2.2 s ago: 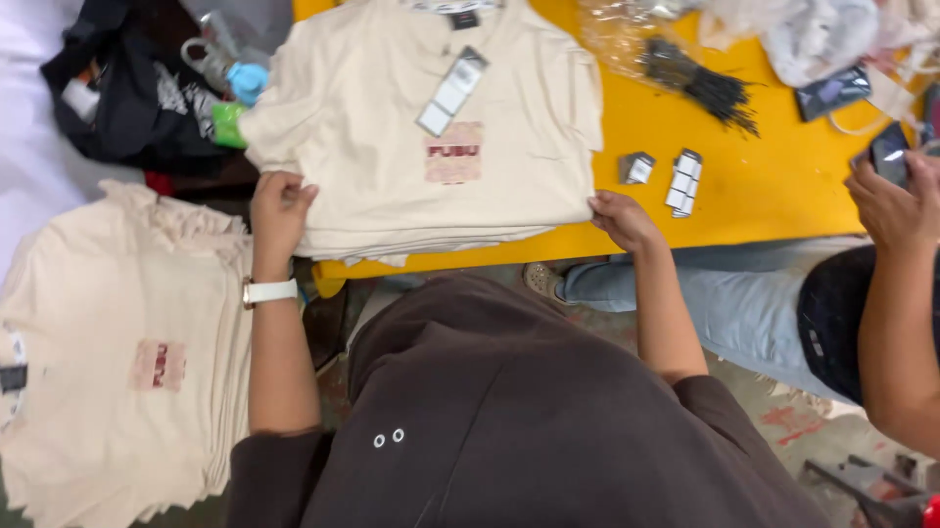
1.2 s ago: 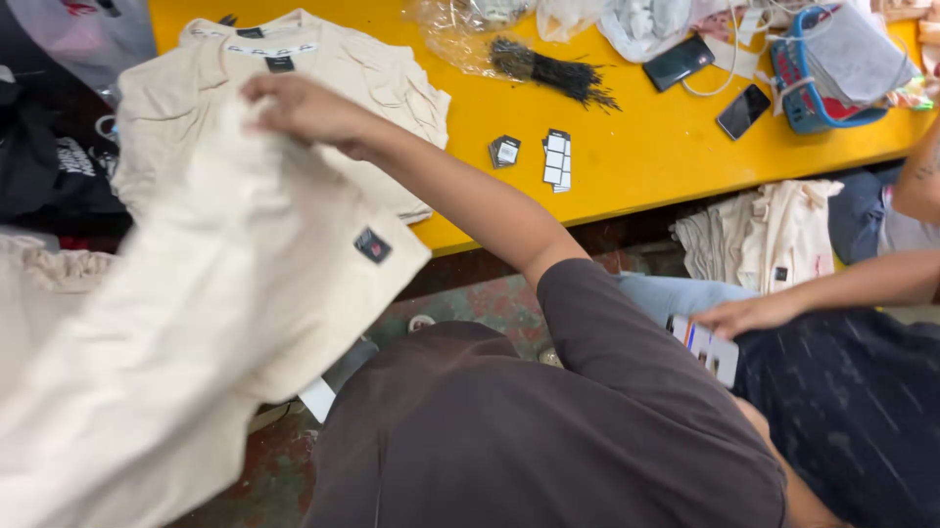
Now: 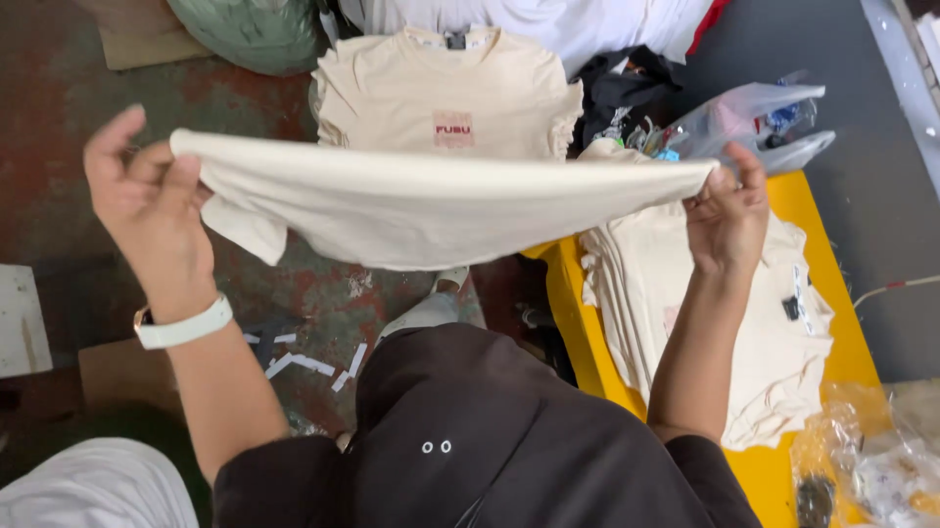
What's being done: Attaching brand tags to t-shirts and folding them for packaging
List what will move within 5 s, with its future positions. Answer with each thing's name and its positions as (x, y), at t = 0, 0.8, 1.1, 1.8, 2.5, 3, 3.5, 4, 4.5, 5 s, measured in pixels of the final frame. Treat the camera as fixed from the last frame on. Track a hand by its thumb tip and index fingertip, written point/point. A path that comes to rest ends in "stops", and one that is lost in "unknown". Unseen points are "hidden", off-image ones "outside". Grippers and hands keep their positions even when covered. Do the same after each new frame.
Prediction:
cream FUBU t-shirt: (441, 198) (449, 85) (445, 117) (468, 108) stops
small barcode tag: (729, 502) (729, 502) (729, 502) (729, 502) (727, 516) (755, 526) outside outside (782, 523) outside
long black-and-white brand tag: outside outside outside outside outside outside outside (733, 505) (723, 500) (834, 502)
left hand: (202, 153)/(142, 119) (327, 130)/(324, 115) (407, 136)/(400, 135) (660, 307)/(672, 313) (725, 506)/(720, 498) (739, 515)/(739, 506) outside (772, 520)/(788, 509) (760, 512)/(764, 503) (879, 511)/(897, 509)
right hand: (709, 173)/(728, 148) (578, 151)/(580, 144) (553, 194)/(554, 185) (684, 403)/(678, 400) (720, 517)/(726, 527) outside outside outside outside outside

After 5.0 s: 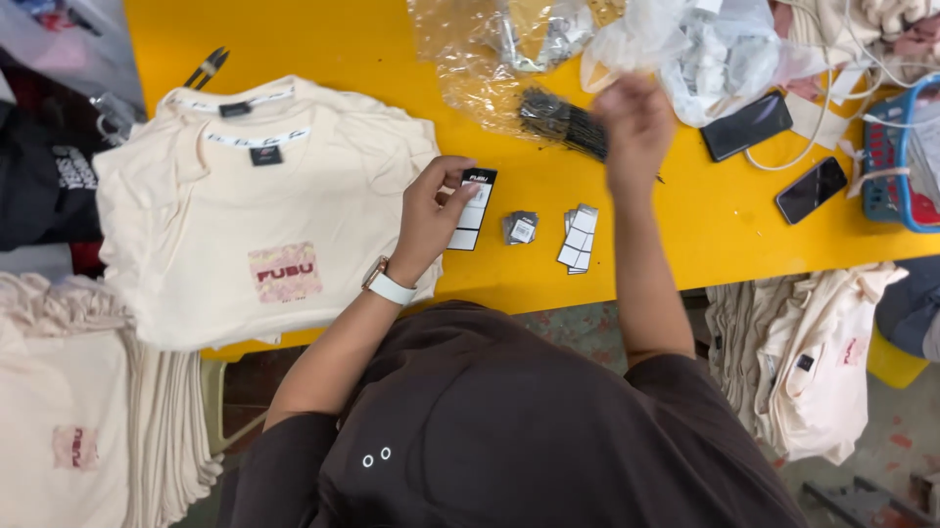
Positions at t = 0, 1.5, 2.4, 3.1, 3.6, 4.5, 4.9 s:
small barcode tag: (476, 191) (235, 229) (226, 225) (243, 210) hidden hidden (263, 215)
long black-and-white brand tag: (472, 210) (270, 224) (256, 225) (259, 212) hidden hidden (252, 232)
thin black tag string: (629, 106) (305, 222) (326, 254) (317, 257) (318, 250) (298, 193) (286, 174)
left hand: (476, 183)/(475, 164) (257, 229)/(246, 219) (239, 227)/(246, 231) (251, 214)/(242, 207) (251, 215)/(246, 214) (261, 224)/(264, 223) (248, 191)/(235, 165)
right hand: (611, 98)/(624, 76) (300, 212)/(324, 217) (314, 217)/(336, 221) (304, 205)/(327, 216) (305, 205)/(329, 215) (294, 164)/(299, 162) (304, 158)/(290, 145)

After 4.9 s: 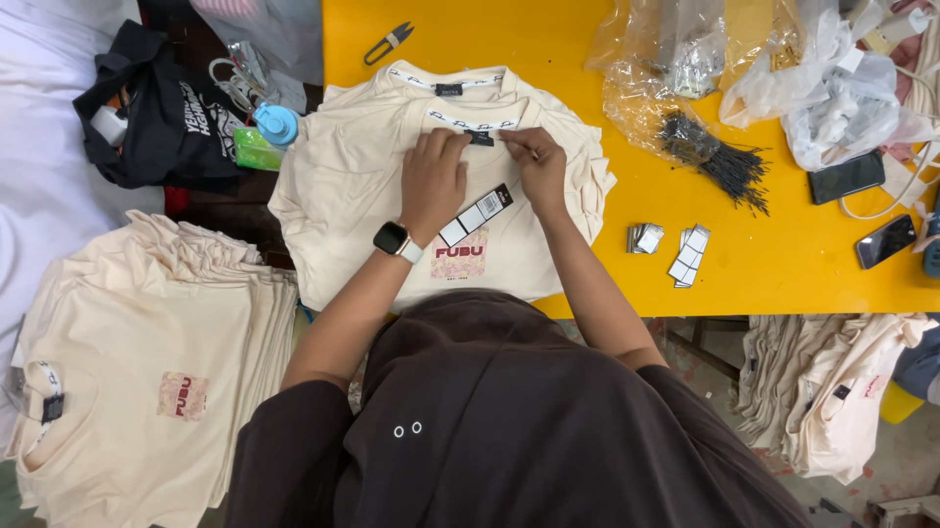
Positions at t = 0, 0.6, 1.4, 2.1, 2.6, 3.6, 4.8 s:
small barcode tag: (492, 202) (492, 202) (492, 202) (484, 159) (470, 163) (472, 184) (485, 199)
long black-and-white brand tag: (476, 216) (476, 216) (476, 216) (481, 167) (464, 185) (463, 202) (477, 217)
thin black tag string: (501, 155) (504, 150) (499, 155) (479, 138) (467, 139) (460, 158) hidden
left hand: (466, 166)/(469, 140) (481, 139)/(483, 139) (529, 221)/(539, 216) (502, 183)/(511, 177) (458, 148)/(462, 144) (376, 176)/(377, 174) (282, 274)/(274, 284)
right hand: (511, 142)/(504, 129) (501, 143)/(502, 127) (497, 148)/(494, 129) (456, 113)/(456, 107) (476, 134)/(475, 124) (585, 163)/(596, 151) (612, 245)/(617, 266)

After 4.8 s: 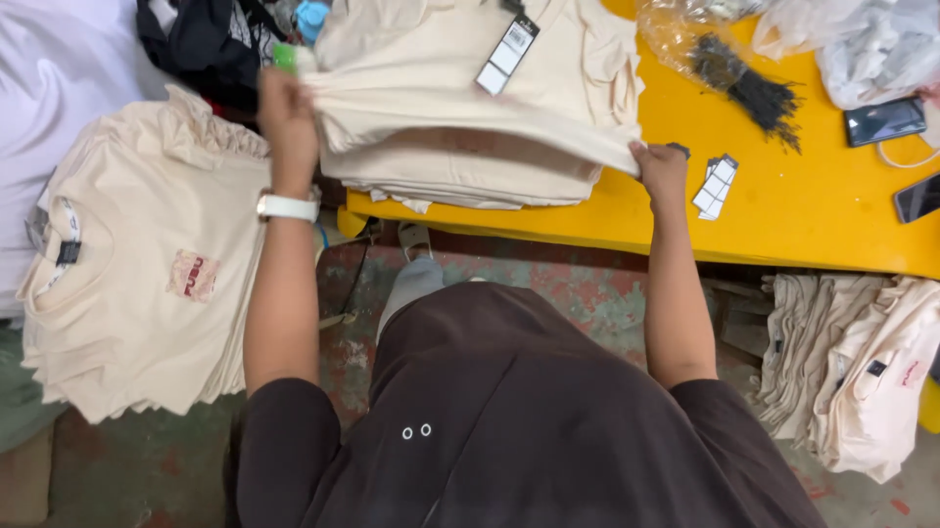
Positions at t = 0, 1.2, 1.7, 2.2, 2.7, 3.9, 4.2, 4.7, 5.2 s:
cream FUBU t-shirt: (473, 81) (390, 150) (338, 281) (397, 359) (292, 366) (178, 264) (191, 249) (159, 235) (159, 235)
cream FUBU t-shirt: (463, 164) (463, 164) (463, 164) (463, 164) (463, 164) (463, 164) (463, 164) (463, 164) (489, 84)
small barcode tag: (517, 38) hidden hidden hidden hidden (36, 216) stops
long black-and-white brand tag: (507, 56) hidden hidden hidden hidden outside outside hidden hidden
right hand: (641, 136)/(645, 158) (690, 5)/outside (507, 91)/(491, 62) (469, 240)/(453, 237) (391, 151)/(380, 130) (174, 218)/(134, 200) (161, 186)/(124, 149) outside outside/(573, 510)

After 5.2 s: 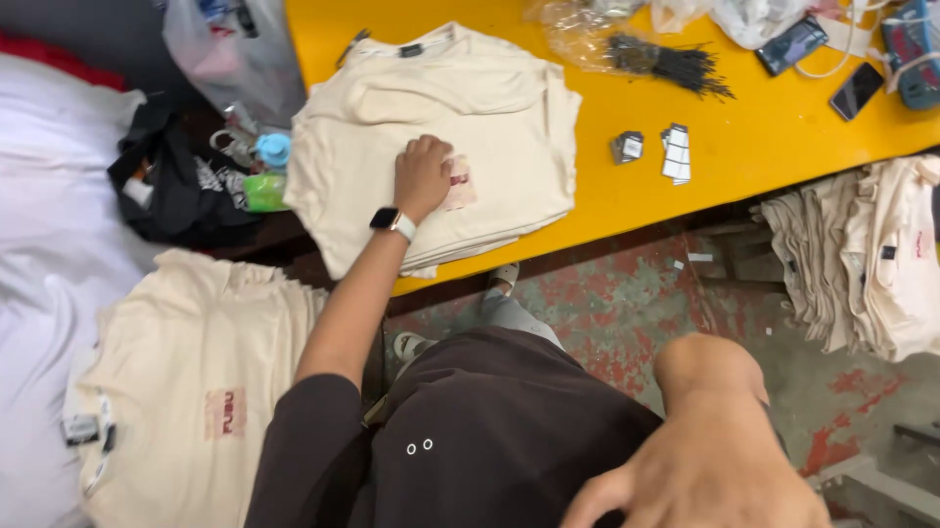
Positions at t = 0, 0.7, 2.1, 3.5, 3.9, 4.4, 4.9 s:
small barcode tag: (630, 147) (628, 147) (662, 108) (609, 66) (563, 70) (493, 102) (435, 128)
long black-and-white brand tag: (676, 153) (676, 153) (657, 130) (604, 91) (558, 81) (491, 112) (435, 139)
thin black tag string: hidden hidden (703, 54) (631, 51) (568, 78) (480, 121) (452, 98)
left hand: (442, 161)/(445, 150) (601, 145)/(609, 137) (663, 105)/(657, 87) (608, 64)/(607, 45) (561, 81)/(564, 69) (470, 119)/(469, 113) (431, 130)/(432, 118)
right hand: (836, 460)/(696, 497) (635, 143)/(647, 129) (706, 45)/(708, 36) (632, 49)/(632, 48) (570, 73)/(570, 75) (477, 122)/(474, 93) (457, 60)/(455, 60)

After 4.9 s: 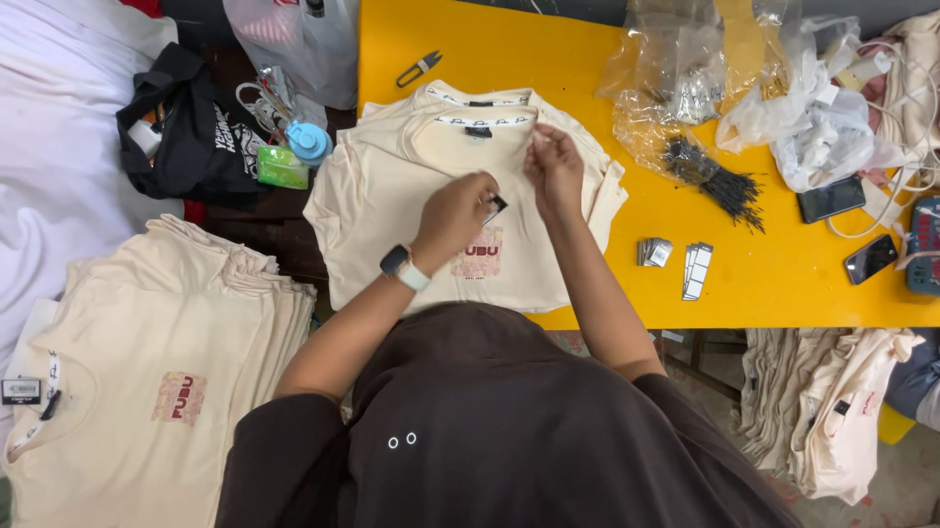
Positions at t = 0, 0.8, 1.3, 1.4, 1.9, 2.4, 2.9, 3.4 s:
small barcode tag: (493, 207) (485, 188) (485, 188) (485, 188) (485, 188) (477, 176) (468, 166) (468, 170)
long black-and-white brand tag: (489, 213) (470, 204) (470, 204) (470, 204) (470, 204) (463, 201) (460, 186) (459, 191)
thin black tag string: (517, 170) (496, 145) (494, 144) (492, 144) (495, 147) (477, 143) (466, 139) (469, 150)
left hand: (488, 205)/(494, 195) (481, 130)/(481, 133) (484, 131)/(481, 139) (483, 131)/(480, 139) (478, 161)/(494, 160) (484, 176)/(487, 172) (460, 142)/(462, 139) (461, 152)/(467, 155)
right hand: (536, 137)/(534, 135) (502, 136)/(499, 120) (501, 142)/(502, 113) (498, 140)/(498, 111) (486, 145)/(492, 114) (459, 121)/(456, 114) (473, 123)/(467, 125) (468, 134)/(465, 144)

